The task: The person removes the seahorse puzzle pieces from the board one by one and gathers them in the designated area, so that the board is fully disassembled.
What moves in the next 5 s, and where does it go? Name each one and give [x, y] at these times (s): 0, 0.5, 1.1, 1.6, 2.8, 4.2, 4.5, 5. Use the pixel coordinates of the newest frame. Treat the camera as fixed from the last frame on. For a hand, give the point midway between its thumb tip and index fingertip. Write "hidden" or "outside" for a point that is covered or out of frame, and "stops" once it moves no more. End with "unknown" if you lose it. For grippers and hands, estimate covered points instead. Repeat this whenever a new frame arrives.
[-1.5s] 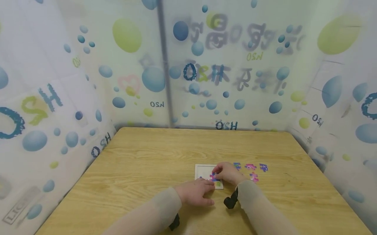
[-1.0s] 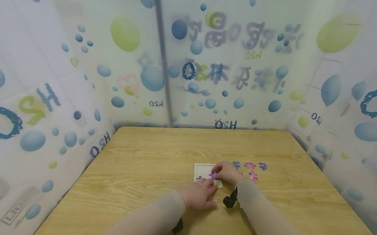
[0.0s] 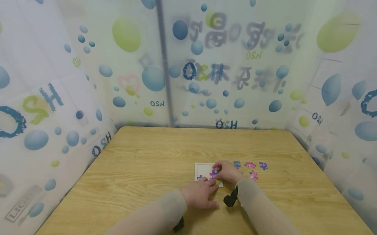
blue and magenta puzzle piece: [214, 175] [214, 174] [215, 175] [215, 175] [224, 168] [262, 171] [266, 173] [267, 175]
right hand: [210, 174] [210, 174] [212, 173] [212, 173] [220, 165] [259, 171] [263, 172] [265, 174]

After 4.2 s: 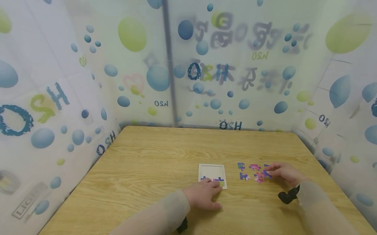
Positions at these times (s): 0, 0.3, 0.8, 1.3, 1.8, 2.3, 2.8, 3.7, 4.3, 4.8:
blue and magenta puzzle piece: [267, 174] [271, 175] [272, 178] stops
right hand: [264, 173] [268, 174] [270, 177] [270, 176] [266, 173] [236, 170] [216, 176] stops

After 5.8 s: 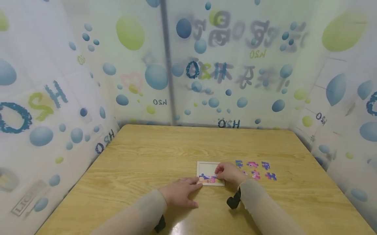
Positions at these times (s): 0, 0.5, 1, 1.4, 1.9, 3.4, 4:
right hand: [213, 175] [200, 174] [199, 177] [199, 177] [199, 177] [200, 175] [201, 173]

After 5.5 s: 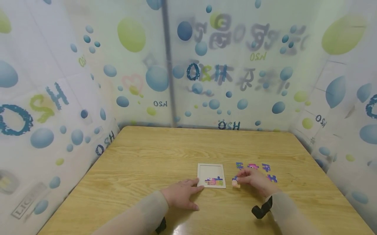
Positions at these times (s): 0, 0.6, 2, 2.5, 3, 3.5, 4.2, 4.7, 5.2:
blue and peach puzzle piece: [236, 182] [245, 190] hidden hidden [246, 186] stops
right hand: [233, 179] [244, 187] [226, 177] [208, 177] [206, 181] stops

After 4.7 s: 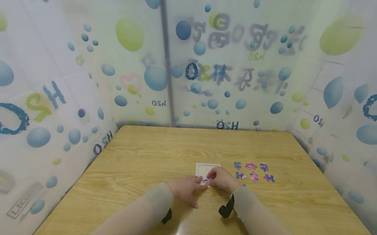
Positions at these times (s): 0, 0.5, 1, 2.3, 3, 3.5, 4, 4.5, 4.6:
pink puzzle piece with blue edge: [207, 181] [208, 180] [208, 180] [207, 180] [208, 180] [209, 179] [220, 178] [239, 177] [241, 178]
right hand: [205, 182] [204, 182] [204, 181] [205, 180] [206, 178] [208, 177] [219, 174] [236, 176] [239, 177]

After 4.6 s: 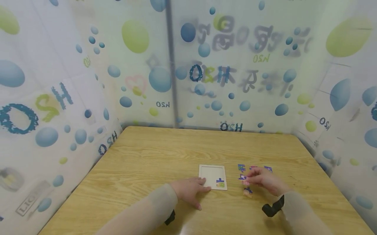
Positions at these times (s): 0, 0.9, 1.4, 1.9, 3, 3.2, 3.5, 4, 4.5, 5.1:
pink puzzle piece with blue edge: [245, 181] [262, 189] [263, 192] stops
right hand: [243, 179] [262, 187] [263, 191] [262, 190] [217, 178] stops

